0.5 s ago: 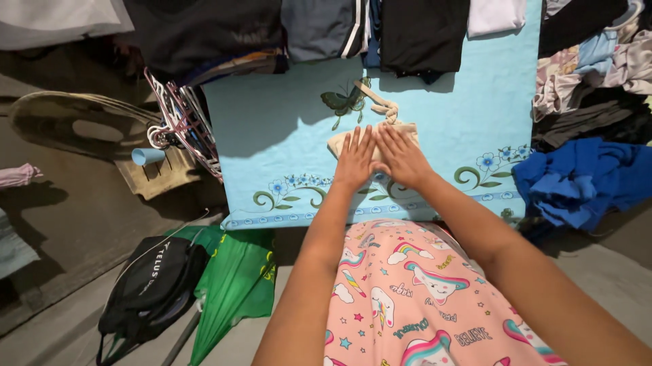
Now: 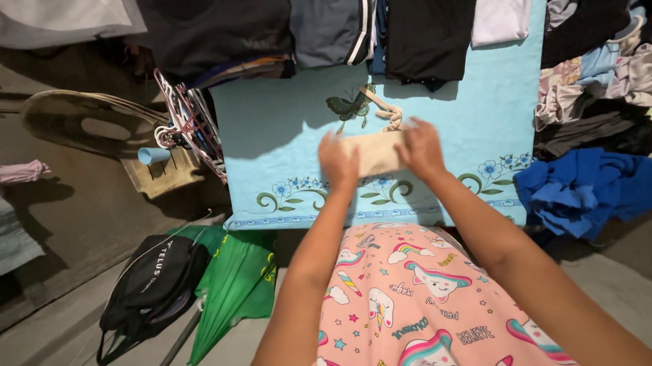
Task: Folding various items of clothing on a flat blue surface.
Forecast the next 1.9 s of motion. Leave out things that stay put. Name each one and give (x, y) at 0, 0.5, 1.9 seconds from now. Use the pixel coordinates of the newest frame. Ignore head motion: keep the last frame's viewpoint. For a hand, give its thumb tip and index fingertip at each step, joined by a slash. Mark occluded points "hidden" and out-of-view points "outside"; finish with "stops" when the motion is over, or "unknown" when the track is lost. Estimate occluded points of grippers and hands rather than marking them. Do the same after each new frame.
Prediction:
beige drawstring shorts: (377, 153) (379, 147) outside
left hand: (365, 153)/(351, 133) (351, 142)/(351, 143) (352, 33)/(367, 23)
right hand: (396, 146)/(405, 126) (406, 132)/(415, 135) outside

